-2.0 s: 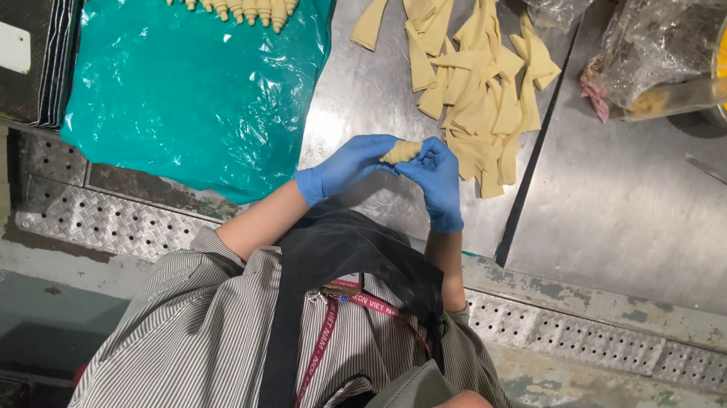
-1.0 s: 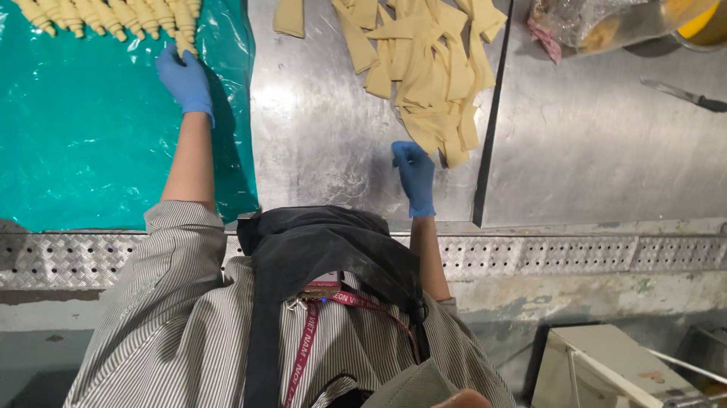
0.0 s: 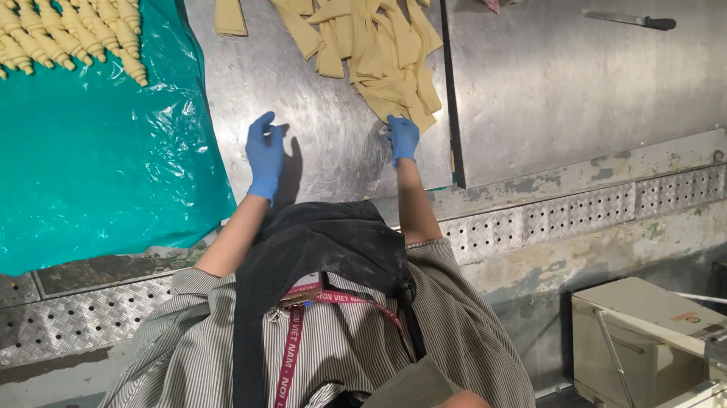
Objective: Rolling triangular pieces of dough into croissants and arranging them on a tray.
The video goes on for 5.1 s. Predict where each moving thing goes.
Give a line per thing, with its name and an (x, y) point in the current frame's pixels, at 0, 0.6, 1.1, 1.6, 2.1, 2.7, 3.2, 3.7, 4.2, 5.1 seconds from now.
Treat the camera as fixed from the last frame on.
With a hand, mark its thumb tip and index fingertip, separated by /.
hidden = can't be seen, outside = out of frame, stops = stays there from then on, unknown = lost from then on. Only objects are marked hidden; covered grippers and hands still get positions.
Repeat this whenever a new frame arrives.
croissant dough piece: (383, 107) (318, 138) (285, 150) (282, 145) (278, 124) (280, 135) (271, 123) (271, 119) (271, 121) (267, 107)
left hand: (281, 128)/(273, 116) (331, 155)/(338, 153) (296, 167)/(305, 173) (293, 165)/(306, 173) (294, 161)/(305, 167) (301, 169)/(309, 178) (289, 170)/(277, 190) (282, 165)/(280, 161) (277, 166)/(273, 155) (277, 145)/(272, 143)
right hand: (389, 115)/(390, 122) (341, 138)/(325, 147) (289, 157)/(284, 150) (269, 119)/(268, 122) (258, 72)/(260, 78) (253, 80)/(252, 69) (292, 127)/(288, 116) (287, 161)/(288, 156) (291, 161)/(291, 154) (281, 138)/(285, 134)

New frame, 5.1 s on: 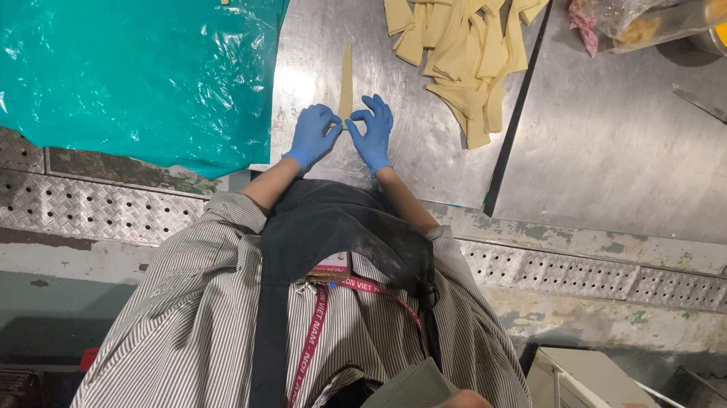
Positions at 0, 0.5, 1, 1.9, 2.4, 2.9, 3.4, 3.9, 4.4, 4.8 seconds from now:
croissant dough piece: (345, 88) (348, 76) (349, 82) (405, 152) (432, 163) (435, 163) (443, 167) (443, 170) (444, 182) (438, 175)
left hand: (341, 128)/(337, 124) (344, 116)/(342, 111) (349, 113)/(354, 98) (400, 152)/(409, 131) (419, 154)/(430, 133) (428, 172)/(437, 145) (428, 170)/(438, 143) (432, 173)/(446, 144) (424, 169)/(443, 159) (422, 159)/(442, 154)
right hand: (347, 122)/(352, 120) (347, 111)/(350, 108) (379, 93)/(370, 89) (419, 153)/(420, 141) (440, 164)/(450, 151) (433, 168)/(446, 158) (443, 173)/(448, 163) (437, 169)/(447, 167) (431, 182)/(465, 148) (416, 188)/(472, 149)

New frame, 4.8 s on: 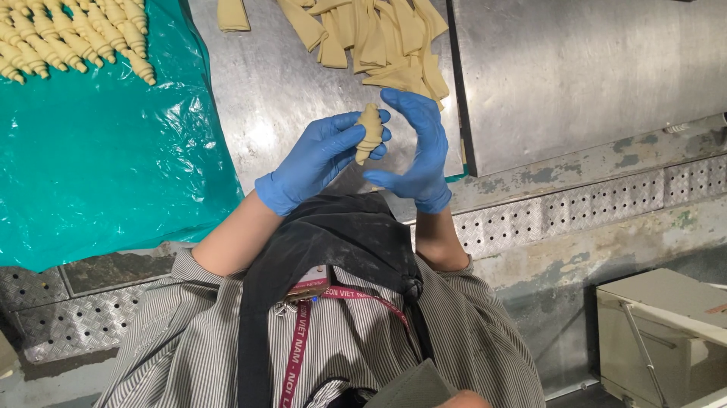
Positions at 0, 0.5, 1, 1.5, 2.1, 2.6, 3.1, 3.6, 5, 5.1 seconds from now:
croissant dough piece: (369, 133) (362, 127) (126, 77) (120, 70) (121, 64) stops
croissant dough piece: hidden hidden hidden hidden (413, 81) (341, 128) (323, 134) (320, 135) (356, 107) (356, 113)
thin dough scrap: hidden hidden hidden hidden hidden hidden hidden hidden (327, 93) (333, 78)
left hand: (358, 128)/(381, 118) (349, 125)/(372, 119) (140, 74)/(125, 70) (125, 59)/(115, 75) (249, 105)/(235, 91) (334, 110)/(356, 120) (322, 147)/(336, 142) (325, 153)/(337, 157) (308, 88)/(321, 97) (317, 69)/(329, 73)
right hand: (365, 158)/(396, 96) (342, 159)/(376, 109) (331, 151)/(347, 97) (340, 138)/(344, 108) (412, 79)/(424, 63) (345, 123)/(354, 107) (336, 124)/(320, 131) (313, 133)/(305, 126) (358, 124)/(351, 97) (359, 126)/(350, 101)

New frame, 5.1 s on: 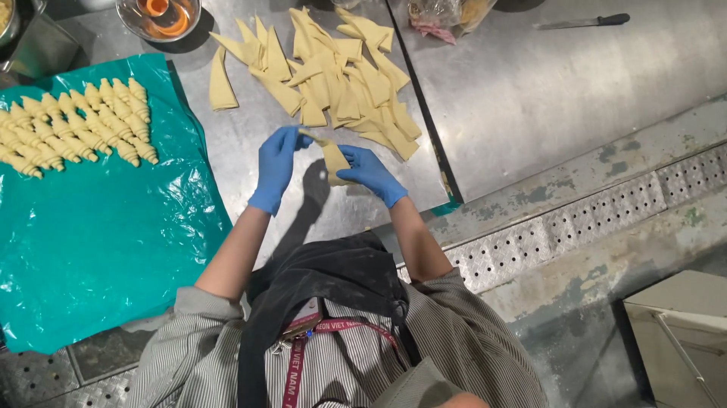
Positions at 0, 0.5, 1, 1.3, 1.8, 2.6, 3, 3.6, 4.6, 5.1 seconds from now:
croissant dough piece: (335, 162) (350, 191) (338, 194) (313, 188) (287, 187) (283, 175) (287, 180) (284, 172) (283, 173) (291, 177)
thin dough scrap: (309, 135) (372, 71) hidden hidden hidden hidden hidden hidden hidden hidden
left hand: (293, 129)/(305, 131) (371, 75)/(376, 64) (340, 203)/(345, 208) (321, 204)/(327, 204) (296, 196)/(303, 200) (301, 197)/(307, 203) (305, 197)/(310, 209) (304, 191)/(289, 214) (295, 209)/(292, 193) (305, 212)/(304, 198)
right hand: (338, 173)/(329, 152) (348, 195)/(341, 180) (333, 186)/(332, 178) (308, 179)/(306, 176) (280, 179)/(287, 174) (265, 134)/(263, 138) (264, 139)/(263, 134) (292, 143)/(292, 134) (290, 169)/(294, 147) (278, 150)/(278, 143)

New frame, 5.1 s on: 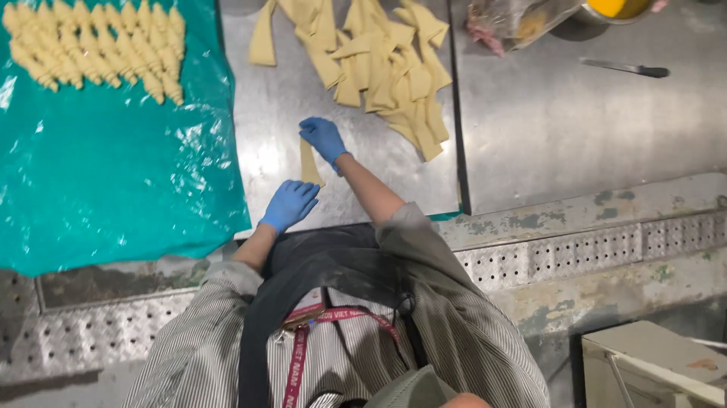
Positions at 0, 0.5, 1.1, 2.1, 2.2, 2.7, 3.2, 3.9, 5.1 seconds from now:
left hand: (316, 201)/(318, 186) (313, 206)/(315, 192) (311, 202)/(311, 193) (314, 192)/(311, 188) (315, 198)/(311, 192) (313, 190)/(311, 187) (311, 196)/(307, 187) (307, 187)/(303, 184) (313, 174)/(313, 166)
right hand: (300, 131)/(301, 124) (291, 124)/(292, 119) (315, 156)/(314, 140) (313, 193)/(317, 191) (315, 193)/(317, 190) (321, 195)/(322, 187) (323, 194)/(327, 188) (312, 184)/(317, 177) (387, 103)/(396, 97)

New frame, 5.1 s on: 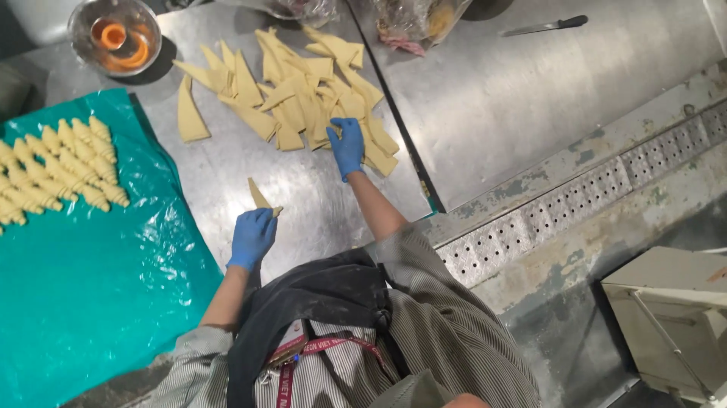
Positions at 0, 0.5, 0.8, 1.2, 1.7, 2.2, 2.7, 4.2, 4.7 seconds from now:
croissant dough piece: (262, 202) (261, 199) (262, 199) (285, 185) (327, 181) (344, 188) (362, 184) (340, 173) (248, 189)
thin dough scrap: (337, 127) (369, 116) (422, 85) (414, 111) stops
left hand: (276, 220)/(273, 212) (277, 218)/(273, 205) (278, 215)/(273, 205) (273, 187)/(272, 177) (322, 188)/(322, 170) (345, 202)/(340, 175) (360, 194)/(359, 170) (343, 192)/(339, 158) (235, 198)/(257, 184)
right hand: (328, 128)/(334, 120) (366, 116)/(370, 105) (421, 85)/(429, 75) (364, 146)/(363, 151) (348, 177)/(330, 173) (364, 187)/(362, 177) (376, 190)/(377, 176) (359, 180)/(359, 169) (258, 185)/(263, 172)

